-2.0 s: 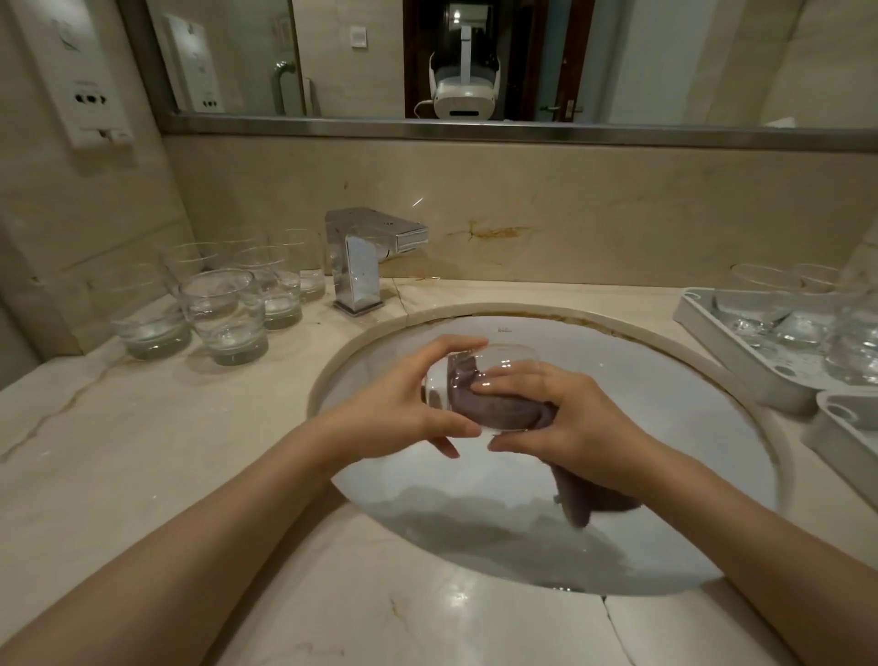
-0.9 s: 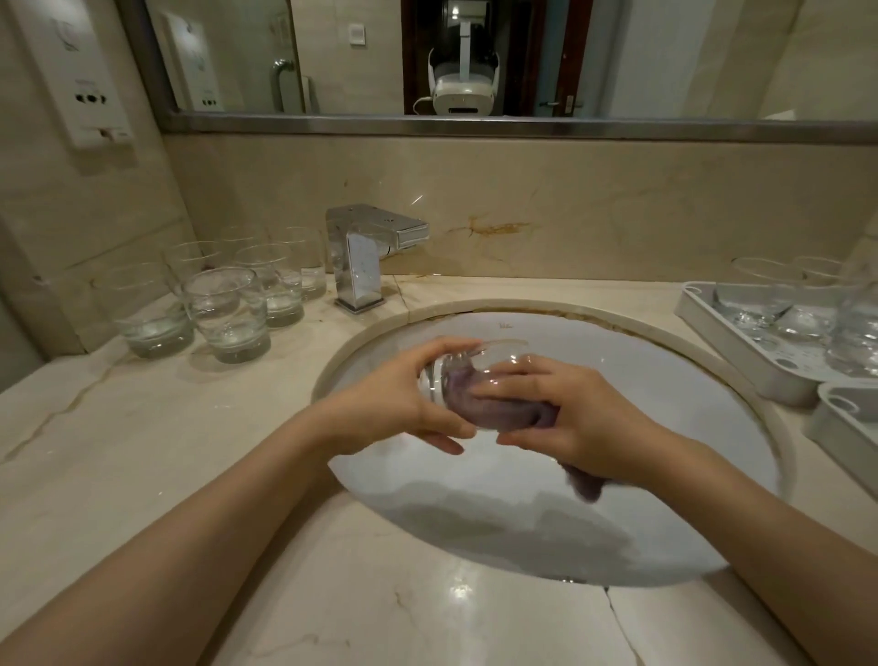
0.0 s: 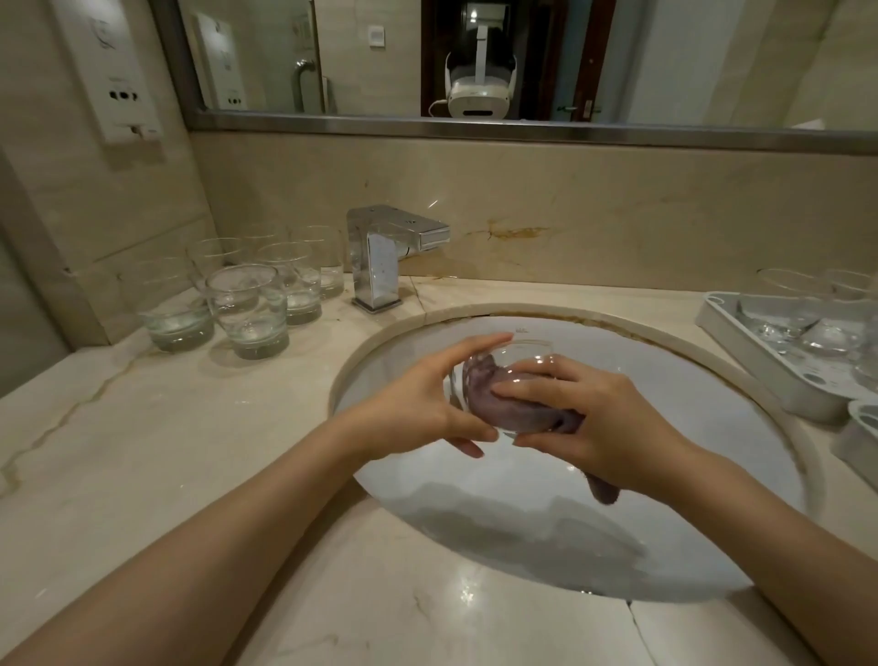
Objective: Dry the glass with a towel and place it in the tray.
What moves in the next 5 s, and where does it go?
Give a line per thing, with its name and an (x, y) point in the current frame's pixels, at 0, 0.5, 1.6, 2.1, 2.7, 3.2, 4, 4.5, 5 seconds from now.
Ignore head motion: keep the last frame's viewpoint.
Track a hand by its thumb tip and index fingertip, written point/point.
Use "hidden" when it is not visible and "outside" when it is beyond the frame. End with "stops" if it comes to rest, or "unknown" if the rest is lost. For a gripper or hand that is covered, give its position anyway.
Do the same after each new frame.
clear drinking glass: (502, 387) (505, 394) (508, 401) (487, 403) (495, 392) (508, 387) (517, 390) (507, 400) (496, 399)
purple towel: (542, 417) (560, 435) (592, 480) (518, 428) (537, 425) (578, 483) (590, 473) (587, 486) (529, 428)
left hand: (498, 435)/(526, 331) (495, 443)/(524, 342) (494, 444)/(529, 348) (480, 459)/(515, 358) (483, 440)/(517, 336) (479, 421)/(534, 339) (495, 427)/(525, 329) (486, 432)/(521, 341) (498, 442)/(521, 342)
right hand: (514, 439)/(491, 384) (509, 442)/(493, 397) (500, 439)/(488, 399) (512, 459)/(478, 409) (507, 447)/(481, 398) (509, 434)/(483, 389) (506, 433)/(493, 379) (502, 437)/(492, 388) (520, 453)/(480, 405)

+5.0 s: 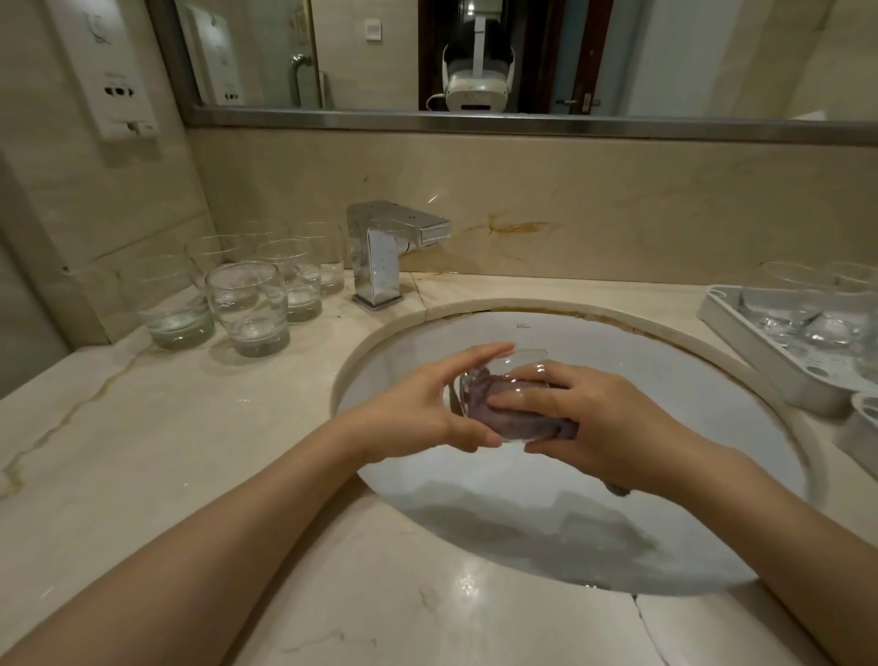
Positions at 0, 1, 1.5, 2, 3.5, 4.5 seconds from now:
clear drinking glass: (499, 394) (554, 308) outside outside hidden hidden
clear drinking glass: (250, 309) hidden hidden hidden (208, 304) (410, 240)
purple towel: (532, 423) (675, 384) outside outside (336, 323) (499, 257)
left hand: (502, 437)/(524, 337) (566, 366)/(532, 273) outside/(845, 220) outside/(829, 290) (278, 314)/(209, 220) (456, 181)/(351, 167)
right hand: (523, 448)/(483, 400) (628, 298)/(633, 259) outside outside (261, 255)/(261, 208) (471, 212)/(512, 115)

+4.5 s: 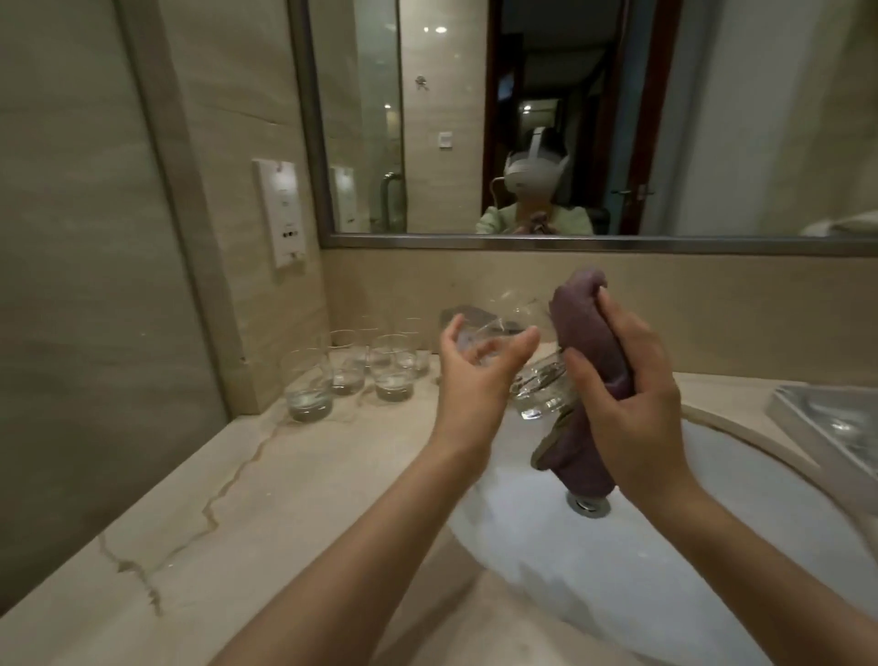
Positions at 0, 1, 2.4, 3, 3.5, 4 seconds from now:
clear drinking glass: (521, 368) (627, 455) (623, 448) (590, 433) (627, 442) (639, 459)
purple towel: (587, 384) (663, 501) (657, 490) (636, 463) (665, 502) (671, 504)
left hand: (558, 336)/(470, 305) (663, 426)/(600, 402) (648, 408)/(605, 394) (593, 401)/(573, 405) (664, 419)/(585, 377) (638, 423)/(617, 407)
right hand: (566, 352)/(596, 290) (673, 410)/(665, 393) (670, 404)/(685, 400) (611, 433)/(633, 410) (681, 406)/(686, 410) (675, 408)/(678, 413)

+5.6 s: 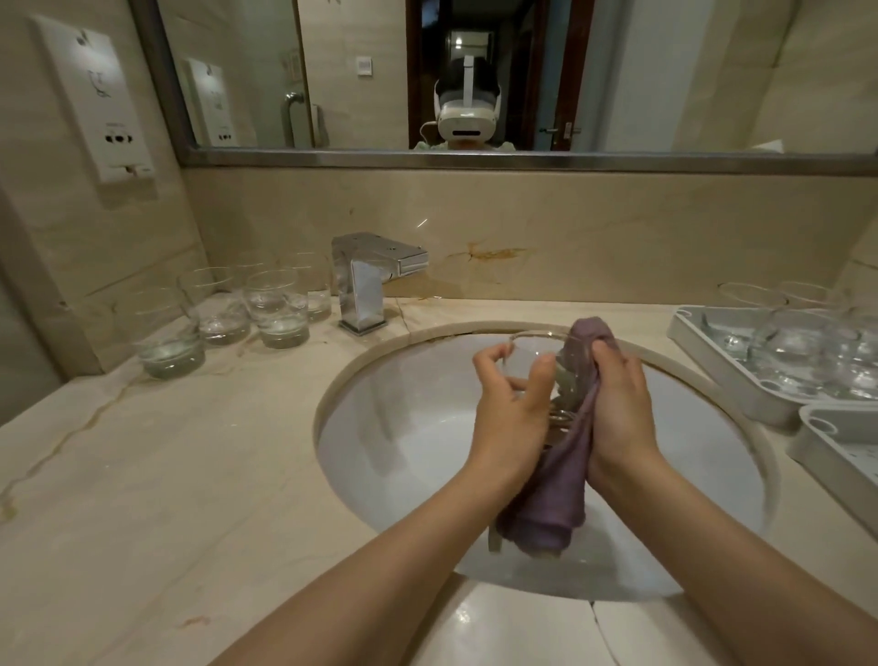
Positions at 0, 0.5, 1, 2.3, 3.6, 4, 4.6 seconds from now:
clear drinking glass: (538, 384) (476, 378) (542, 382) (489, 384) (544, 384) (493, 384) (519, 372)
purple towel: (565, 446) (522, 403) (552, 456) (529, 365) (557, 451) (535, 389) (554, 431)
left hand: (548, 349)/(520, 339) (487, 340)/(467, 340) (592, 364)/(523, 327) (484, 326)/(492, 343) (587, 373)/(520, 323) (490, 330)/(485, 340) (550, 335)/(492, 323)
right hand: (585, 338)/(574, 343) (501, 359)/(515, 335) (575, 349)/(561, 352) (508, 355)/(521, 321) (579, 342)/(567, 347) (512, 359)/(527, 326) (576, 322)/(578, 328)

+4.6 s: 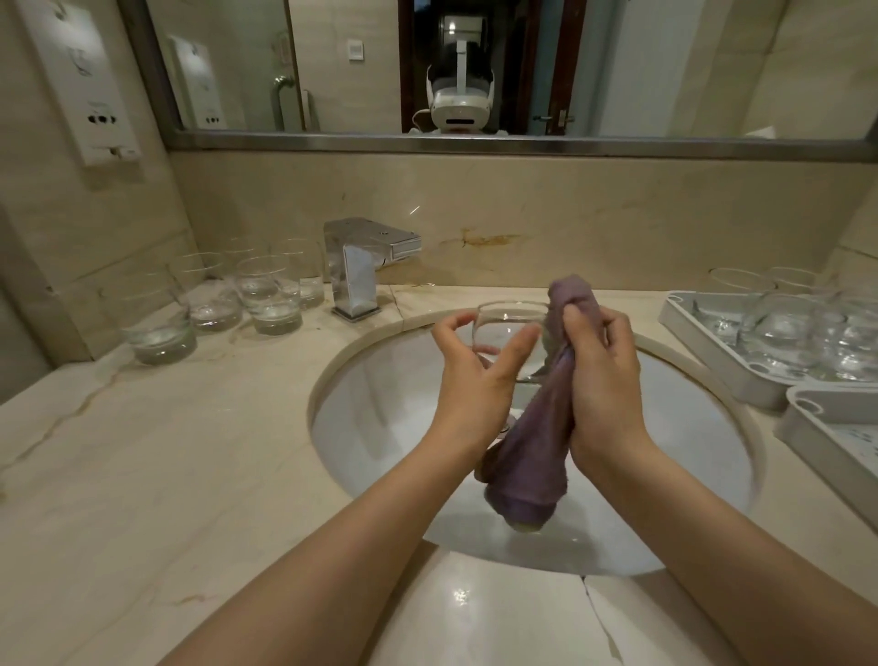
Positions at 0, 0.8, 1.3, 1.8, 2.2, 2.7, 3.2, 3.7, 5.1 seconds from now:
clear drinking glass: (510, 354) (519, 354) (531, 351) (497, 338) (474, 378) (467, 369) (465, 395) (481, 404) (490, 405)
purple towel: (545, 412) (539, 426) (562, 405) (598, 382) (590, 430) (541, 411) (536, 452) (545, 475) (553, 478)
left hand: (540, 317)/(484, 306) (549, 328)/(490, 309) (565, 341)/(520, 321) (507, 383)/(498, 282) (469, 428)/(476, 350) (471, 409)/(469, 339) (458, 436)/(483, 344) (462, 442)/(499, 354) (465, 430)/(509, 359)
right hand: (566, 305)/(568, 310) (576, 315)/(562, 323) (581, 307)/(571, 300) (545, 327)/(546, 293) (540, 403)/(485, 373) (478, 410)/(466, 352) (466, 446)/(445, 399) (472, 454)/(459, 425) (485, 447)/(471, 419)

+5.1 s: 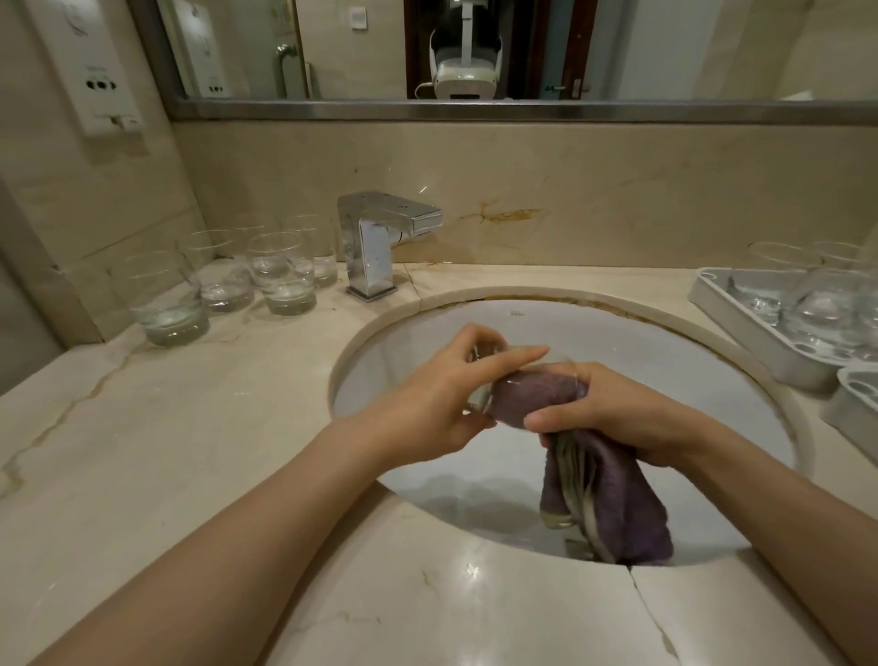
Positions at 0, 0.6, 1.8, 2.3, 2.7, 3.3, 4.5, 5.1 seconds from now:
clear drinking glass: (521, 387) (516, 395) (505, 373) (500, 374) (506, 374) (514, 369) (495, 375) (490, 375)
purple towel: (593, 464) (580, 475) (555, 409) (542, 407) (572, 460) (574, 445) (531, 404) (525, 403)
left hand: (494, 414)/(542, 339) (490, 424)/(530, 336) (501, 416)/(523, 316) (501, 421)/(521, 312) (485, 405)/(529, 323) (494, 409)/(527, 314) (495, 422)/(519, 325) (490, 423)/(514, 324)
right hand: (520, 432)/(502, 403) (504, 445)/(489, 408) (510, 426)/(482, 372) (507, 427)/(482, 380) (497, 417)/(489, 381) (502, 422)/(485, 372) (518, 430)/(484, 382) (502, 425)/(473, 379)

